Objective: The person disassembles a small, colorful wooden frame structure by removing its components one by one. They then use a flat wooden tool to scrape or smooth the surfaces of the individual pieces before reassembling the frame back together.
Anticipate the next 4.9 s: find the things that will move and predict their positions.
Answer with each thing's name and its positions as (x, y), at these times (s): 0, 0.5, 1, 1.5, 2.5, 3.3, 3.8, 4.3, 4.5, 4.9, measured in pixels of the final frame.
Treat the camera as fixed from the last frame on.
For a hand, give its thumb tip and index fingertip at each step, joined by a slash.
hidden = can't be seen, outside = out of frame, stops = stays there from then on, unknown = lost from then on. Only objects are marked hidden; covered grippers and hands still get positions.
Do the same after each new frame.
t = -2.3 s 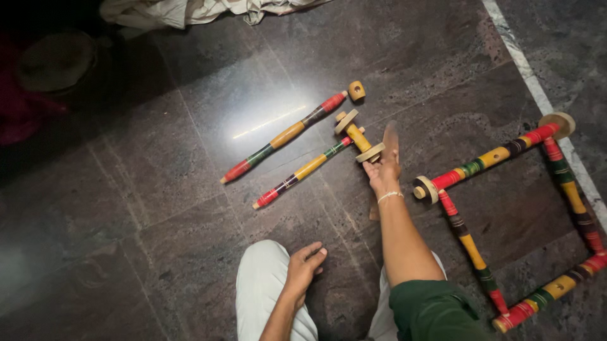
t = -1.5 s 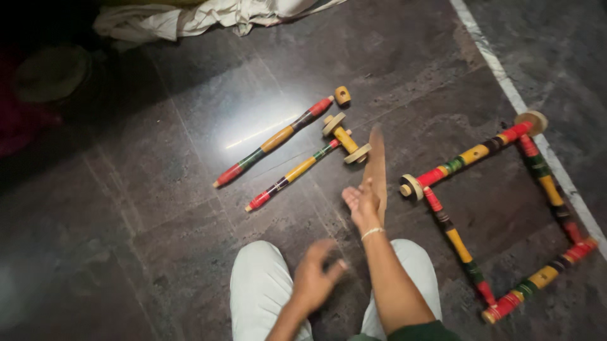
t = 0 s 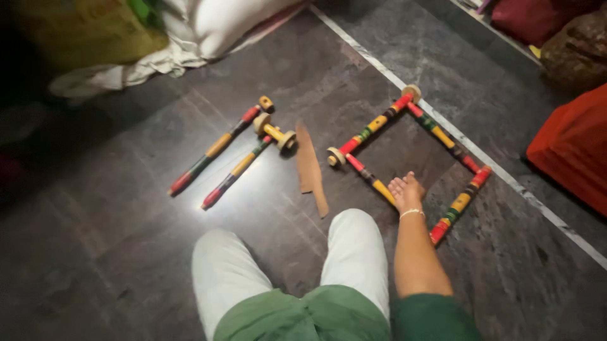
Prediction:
colorful wooden square frame with wheels: (410, 163) (399, 168) (395, 173) (412, 163) (390, 124) (380, 116) (369, 109) (343, 115) (330, 114) (314, 123)
flat knife-shaped wooden tool: (309, 169) (309, 169) (309, 169) (309, 169) (309, 169) (309, 169) (290, 198) (289, 220) (302, 253) (347, 284)
left hand: (371, 339)/(387, 313) (381, 313)/(393, 284) (377, 279)/(380, 250) (371, 266)/(374, 241) (400, 116)/(393, 104) (377, 103)/(372, 90) (361, 97)/(354, 88) (325, 93)/(322, 92) (304, 98)/(303, 96) (279, 120)/(274, 110)
right hand: (409, 170)/(401, 176) (428, 229)/(435, 236) (419, 227)/(420, 234) (444, 214)/(449, 215) (352, 145)/(352, 144) (276, 229)/(282, 210) (275, 225)/(296, 218) (292, 260)/(296, 252) (319, 285)/(321, 276) (378, 319)/(378, 315)

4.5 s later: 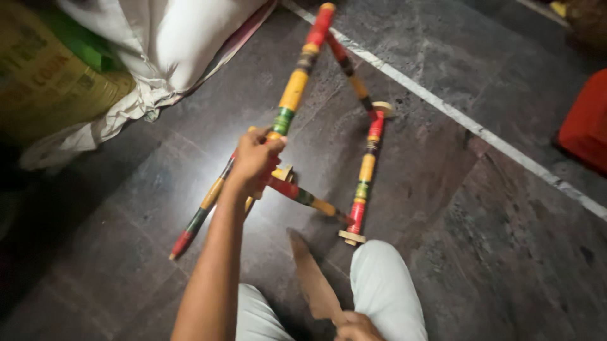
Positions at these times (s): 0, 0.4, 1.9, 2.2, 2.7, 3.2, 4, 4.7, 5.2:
colorful wooden square frame with wheels: (324, 137) (306, 156) (305, 201) stops
flat knife-shaped wooden tool: (317, 284) (370, 329) (312, 303) (308, 305) (304, 308) (303, 293) (291, 304) (305, 289) (289, 298)
left hand: (285, 141)/(284, 135) (260, 170)/(253, 157) (288, 258)/(286, 254) (287, 261)/(285, 256) (284, 263)/(282, 255) (282, 262)/(281, 254) (280, 263)/(277, 252) (282, 265)/(279, 255) (282, 265)/(281, 259)
right hand: (338, 323)/(340, 309) outside (364, 304)/(367, 311) (358, 304)/(361, 312) (353, 313)/(356, 320) (353, 300)/(355, 310) (347, 315)/(347, 317) (352, 294)/(353, 300) (342, 305)/(338, 315)

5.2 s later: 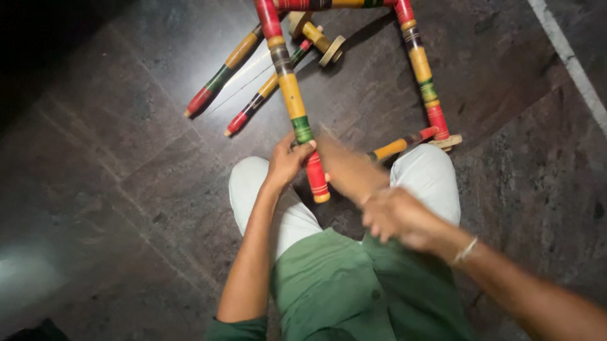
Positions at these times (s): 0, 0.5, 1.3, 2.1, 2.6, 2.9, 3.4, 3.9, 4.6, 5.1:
colorful wooden square frame with wheels: (357, 81) (344, 83) (333, 83) (327, 83) (327, 86) (328, 85) (331, 81) (329, 82) (338, 82) (341, 81)
flat knife-shaped wooden tool: (355, 174) (377, 152) (431, 123) (450, 124) (456, 122) (454, 123) (494, 74) (471, 141) (475, 135) (467, 147)
left hand: (313, 144)/(311, 139) (310, 139)/(299, 137) (289, 137)/(273, 125) (279, 135)/(265, 122) (277, 137)/(264, 122) (277, 138)/(264, 124) (288, 141)/(273, 129) (287, 143)/(270, 134) (296, 136)/(278, 128) (302, 135)/(286, 126)
right hand: (373, 196)/(365, 204) (404, 194)/(406, 187) (494, 146)/(477, 132) (527, 145)/(535, 151) (522, 134)/(542, 141) (527, 141)/(538, 145) (506, 148)/(519, 139) (459, 180)/(467, 183) (437, 167)/(451, 153) (321, 175)/(318, 171)

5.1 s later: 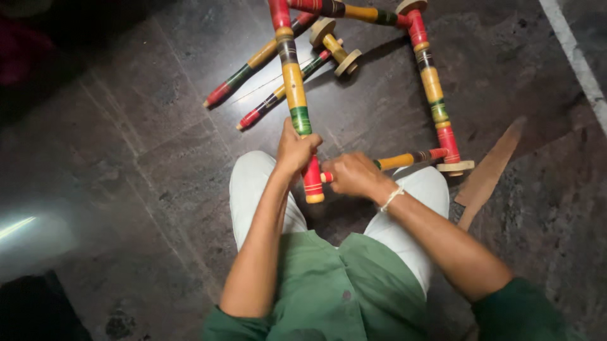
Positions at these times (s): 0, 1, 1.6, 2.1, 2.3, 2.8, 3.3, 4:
colorful wooden square frame with wheels: (362, 90) (377, 84) (470, 65) (526, 112) (533, 138) (433, 126) (386, 132) (382, 154)
left hand: (318, 137)/(304, 126) (352, 134)/(331, 130) (494, 125)/(498, 81) (409, 51)/outside (426, 22)/(402, 9) (362, 49)/(344, 23) (317, 88)/(302, 70) (400, 251)/(395, 231)
right hand: (332, 178)/(329, 173) (355, 178)/(354, 173) (492, 153)/(507, 127) outside outside (583, 41)/(598, 36) (462, 106)/(468, 110) (449, 136)/(457, 132)

